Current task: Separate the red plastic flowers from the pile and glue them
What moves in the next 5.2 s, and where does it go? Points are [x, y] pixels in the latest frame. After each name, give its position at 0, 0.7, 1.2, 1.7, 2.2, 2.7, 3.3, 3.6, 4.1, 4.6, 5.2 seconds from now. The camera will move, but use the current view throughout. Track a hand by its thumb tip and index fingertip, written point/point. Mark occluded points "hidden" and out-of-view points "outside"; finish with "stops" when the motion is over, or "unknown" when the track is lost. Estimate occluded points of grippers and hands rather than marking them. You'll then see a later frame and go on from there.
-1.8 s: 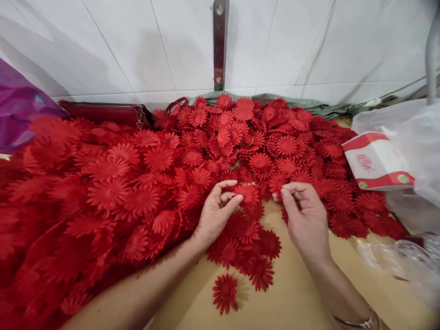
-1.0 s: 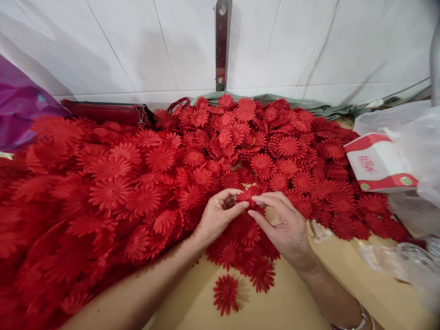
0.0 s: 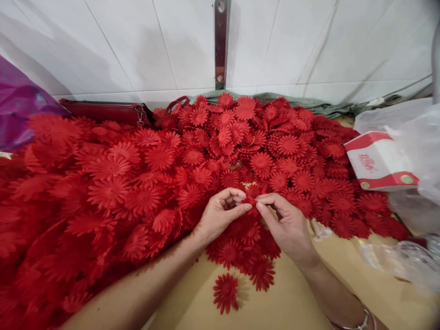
stack of red plastic flowers: [250, 201] [241, 187] [251, 196] [251, 199] [251, 198] [253, 200] [240, 192] [239, 190] [252, 201] [245, 191] [235, 190]
red plastic flower: hidden hidden hidden hidden hidden hidden [279, 194] [255, 207] hidden hidden hidden
red plastic flower: hidden hidden hidden hidden hidden hidden hidden hidden hidden [277, 186] [262, 201]
left hand: [255, 206]/[245, 201] [239, 191]/[230, 190] [253, 204]/[243, 197] [255, 210]/[246, 195] [251, 203]/[241, 193] [251, 203]/[242, 196] [238, 193]/[228, 182] [238, 193]/[229, 182] [252, 205]/[244, 194] [239, 191]/[231, 184] [231, 193]/[226, 194]
right hand: [259, 204]/[256, 206] [270, 199]/[265, 198] [256, 204]/[257, 197] [259, 203]/[254, 205] [266, 200]/[264, 200] [266, 199]/[264, 203] [285, 187]/[283, 184] [289, 189]/[271, 191] [260, 202]/[258, 206] [281, 190]/[280, 194] [279, 191]/[279, 192]

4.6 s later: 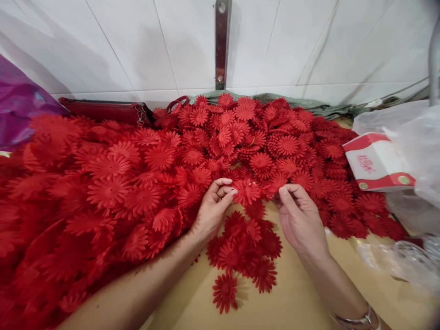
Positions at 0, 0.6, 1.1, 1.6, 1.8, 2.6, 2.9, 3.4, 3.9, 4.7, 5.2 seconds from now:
stack of red plastic flowers: [245, 191] [235, 190] [250, 198] [239, 190] [237, 189] [250, 196] [251, 197] [251, 198] [245, 198] [251, 197] [245, 193]
red plastic flower: [276, 186] [262, 201] [269, 193] [277, 193] [267, 209] hidden hidden hidden hidden hidden hidden
red plastic flower: hidden hidden hidden hidden hidden hidden hidden hidden hidden [280, 187] [295, 188]
left hand: [239, 191]/[231, 184] [231, 192]/[226, 194] [251, 200]/[244, 203] [239, 190]/[234, 192] [238, 188]/[234, 194] [253, 204]/[245, 207] [251, 202]/[247, 205] [255, 206]/[253, 205] [253, 202]/[243, 207] [253, 204]/[244, 204] [241, 194]/[241, 195]
right hand: [281, 190]/[280, 194] [278, 191]/[279, 192] [276, 193]/[278, 192] [284, 187]/[279, 182] [258, 212]/[252, 205] [256, 205]/[259, 197] [254, 205]/[255, 195] [254, 205]/[255, 193] [250, 207]/[249, 202] [286, 188]/[284, 188] [302, 184]/[289, 179]

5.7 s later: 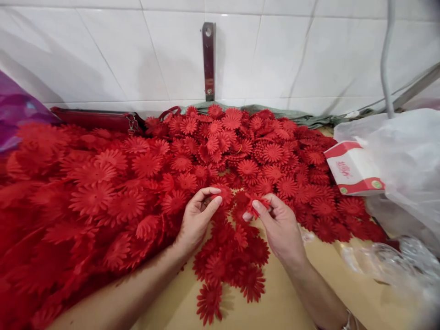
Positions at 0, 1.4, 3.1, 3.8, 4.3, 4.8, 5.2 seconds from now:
stack of red plastic flowers: [221, 196] [246, 213] hidden hidden hidden hidden hidden
stack of red plastic flowers: hidden hidden hidden [228, 186] [228, 196] [228, 187] [233, 193]
red plastic flower: [259, 207] [257, 232] hidden hidden hidden hidden hidden
red plastic flower: hidden hidden hidden hidden hidden [256, 189] [214, 233]
left hand: [221, 198]/[219, 193] [257, 227]/[251, 202] [367, 329]/[364, 265] [228, 192]/[223, 178] [234, 203]/[229, 189] [227, 193]/[221, 181] [233, 200]/[229, 182]
right hand: [253, 199]/[253, 209] [242, 219]/[255, 234] [253, 207]/[244, 207] [242, 198]/[241, 191] [238, 202]/[236, 202] [261, 190]/[260, 193] [238, 206]/[238, 201]

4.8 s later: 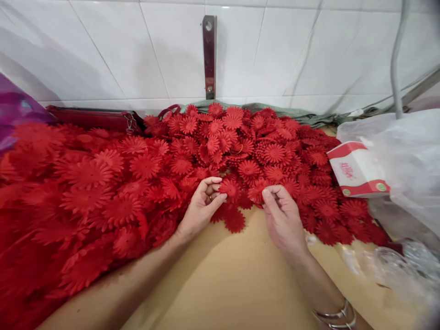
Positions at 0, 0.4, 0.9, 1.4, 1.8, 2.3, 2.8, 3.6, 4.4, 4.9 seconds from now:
stack of red plastic flowers: [230, 190] [234, 196] [236, 200] [238, 201] [238, 200] [231, 202] [235, 206] [233, 202] [224, 190] [220, 185]
red plastic flower: [258, 192] [216, 237] stops
red plastic flower: hidden hidden hidden hidden hidden hidden [254, 195] [244, 239] stops
left hand: [228, 195]/[222, 182] [234, 203]/[230, 184] [238, 210]/[232, 191] [240, 207]/[238, 199] [239, 205]/[237, 204] [238, 207]/[230, 210] [238, 207]/[233, 209] [239, 208]/[232, 209] [224, 189]/[219, 183] [229, 193]/[231, 185]
right hand: [264, 193]/[262, 196] [240, 209]/[240, 204] [244, 205]/[243, 208] [242, 206]/[248, 196] [242, 210]/[245, 204] [237, 211]/[234, 206] [259, 195]/[257, 197] [239, 209]/[239, 208] [276, 184]/[255, 187] [253, 200]/[248, 200]

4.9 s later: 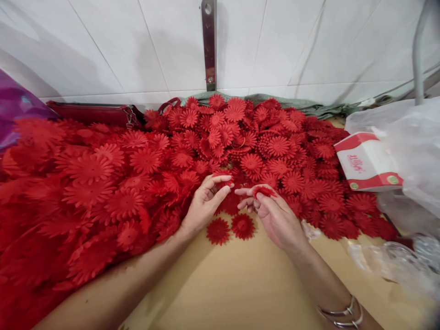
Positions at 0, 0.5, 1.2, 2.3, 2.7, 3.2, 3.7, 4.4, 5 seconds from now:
stack of red plastic flowers: [222, 179] [234, 185] [232, 180] [236, 184] [239, 190] [233, 195] [238, 199] [234, 187] [230, 183]
red plastic flower: [263, 192] [247, 196] [245, 198] hidden hidden hidden hidden hidden hidden
red plastic flower: hidden hidden hidden hidden hidden hidden hidden [265, 186] [253, 197]
left hand: [230, 187]/[233, 179] [238, 197]/[241, 198] [244, 206]/[243, 190] [233, 192]/[230, 180] [241, 200]/[235, 186] [239, 199]/[233, 202] [243, 203]/[236, 206] [234, 190]/[227, 187] [233, 191]/[237, 183]
right hand: [256, 194]/[251, 194] [243, 200]/[240, 199] [242, 199]/[247, 208] [249, 199]/[253, 193] [249, 199]/[253, 193] [243, 204]/[241, 198] [247, 200]/[246, 201] [270, 184]/[272, 185] [253, 193]/[257, 189]

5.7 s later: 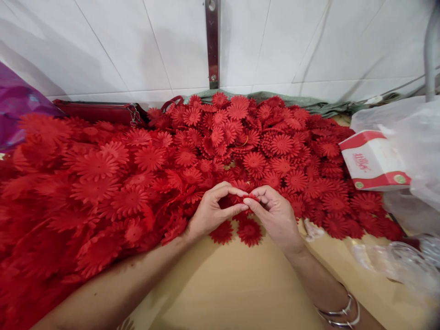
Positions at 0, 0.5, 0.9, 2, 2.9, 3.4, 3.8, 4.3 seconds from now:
stack of red plastic flowers: [237, 197] [241, 193] [229, 184] [239, 194] [230, 184] [238, 193] [243, 198] [217, 183]
red plastic flower: [252, 199] [253, 203] [255, 211] [241, 234] stops
red plastic flower: hidden hidden hidden hidden hidden hidden [255, 188] [243, 213]
left hand: [250, 206]/[247, 200] [245, 207]/[243, 205] [234, 194]/[234, 189] [244, 197]/[235, 199] [231, 182]/[228, 185] [244, 199]/[237, 202] [245, 199]/[240, 202] [216, 184]/[220, 182]
right hand: [245, 198]/[249, 201] [242, 203]/[251, 198] [243, 206]/[249, 199] [246, 201]/[250, 189] [264, 188]/[260, 187] [243, 202]/[243, 200] [265, 189]/[263, 191] [237, 213]/[236, 196]

